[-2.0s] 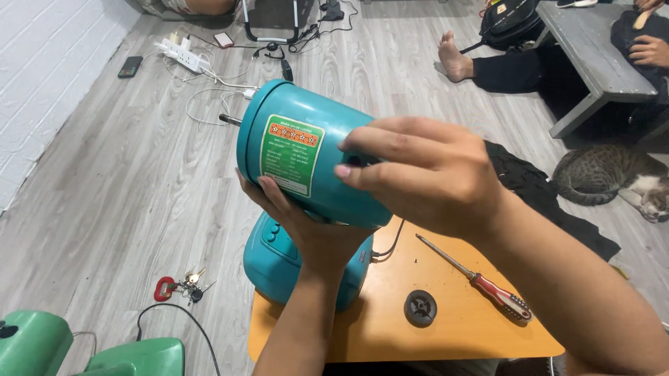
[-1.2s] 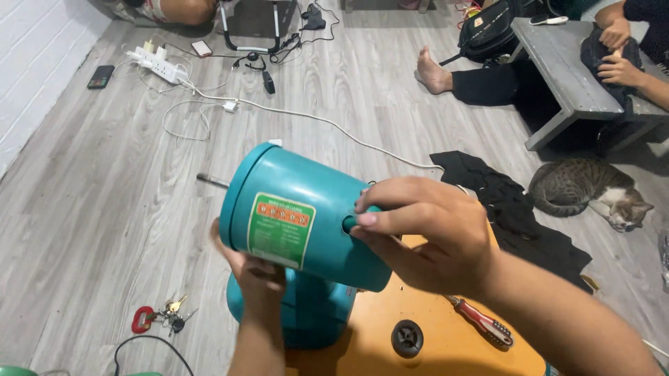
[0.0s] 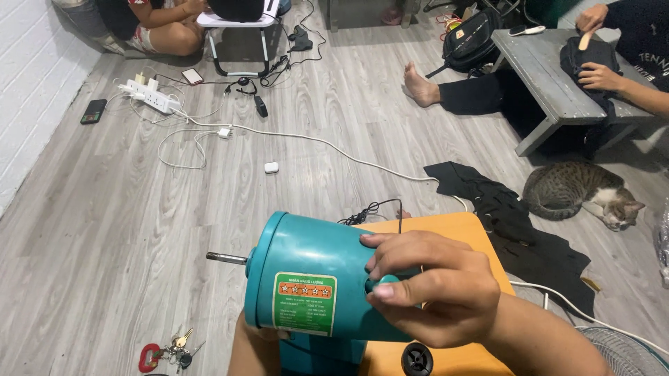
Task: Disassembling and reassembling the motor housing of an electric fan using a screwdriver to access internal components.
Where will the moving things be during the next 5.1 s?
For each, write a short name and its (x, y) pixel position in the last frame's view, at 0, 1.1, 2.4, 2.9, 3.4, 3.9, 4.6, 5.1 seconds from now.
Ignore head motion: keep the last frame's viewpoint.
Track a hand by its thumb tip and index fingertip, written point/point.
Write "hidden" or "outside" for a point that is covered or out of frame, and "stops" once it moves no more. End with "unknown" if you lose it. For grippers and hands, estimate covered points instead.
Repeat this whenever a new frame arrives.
teal electric fan: (329, 287) (325, 296) (316, 284) (306, 264) (323, 269) (315, 269) (323, 271) (318, 265)
left hand: (251, 286)/(241, 241) (289, 284)/(245, 244) (354, 300)/(226, 277) (334, 323)/(238, 316) (338, 310)/(237, 280) (309, 286)/(239, 247) (318, 285)/(249, 247) (306, 281)/(239, 243)
right hand: (375, 303)/(382, 296) (355, 352)/(361, 281) (354, 332)/(359, 268) (443, 316)/(453, 280) (454, 270)/(457, 248) (349, 226)/(339, 225) (358, 244)/(365, 242) (294, 220)/(287, 168)

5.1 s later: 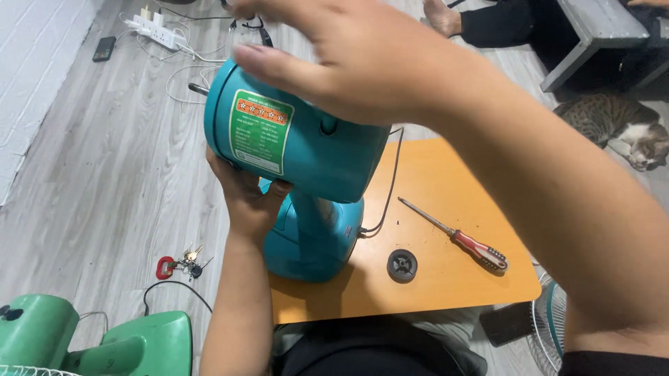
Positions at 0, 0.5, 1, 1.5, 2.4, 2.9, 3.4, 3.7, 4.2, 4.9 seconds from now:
left hand: (294, 179)/(222, 130) (292, 177)/(226, 131) (291, 181)/(229, 133) (302, 188)/(235, 132) (308, 185)/(236, 127) (295, 178)/(240, 132) (295, 179)/(236, 136) (296, 181)/(237, 135) (297, 177)/(237, 136) (274, 181)/(252, 139)
right hand: (258, 58)/(256, 12) (254, 77)/(251, 23) (294, 102)/(312, 83) (360, 162)/(371, 138) (277, 47)/(309, 23) unknown

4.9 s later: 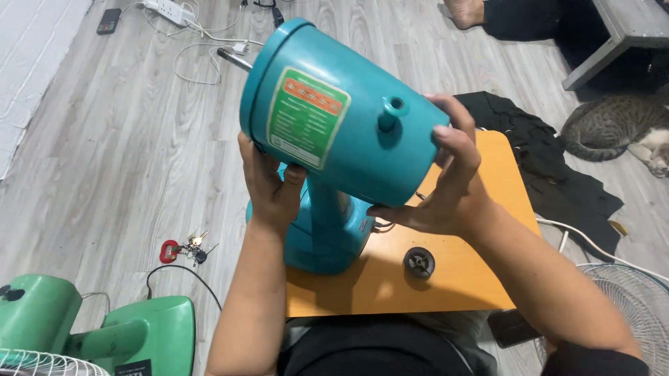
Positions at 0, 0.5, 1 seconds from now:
teal electric fan: (334, 148) (328, 154) (338, 162)
left hand: (295, 166)/(272, 121) (281, 167)/(274, 126) (285, 169)/(261, 118)
right hand: (369, 214)/(434, 130) (362, 214)/(420, 138) (370, 220)/(435, 145)

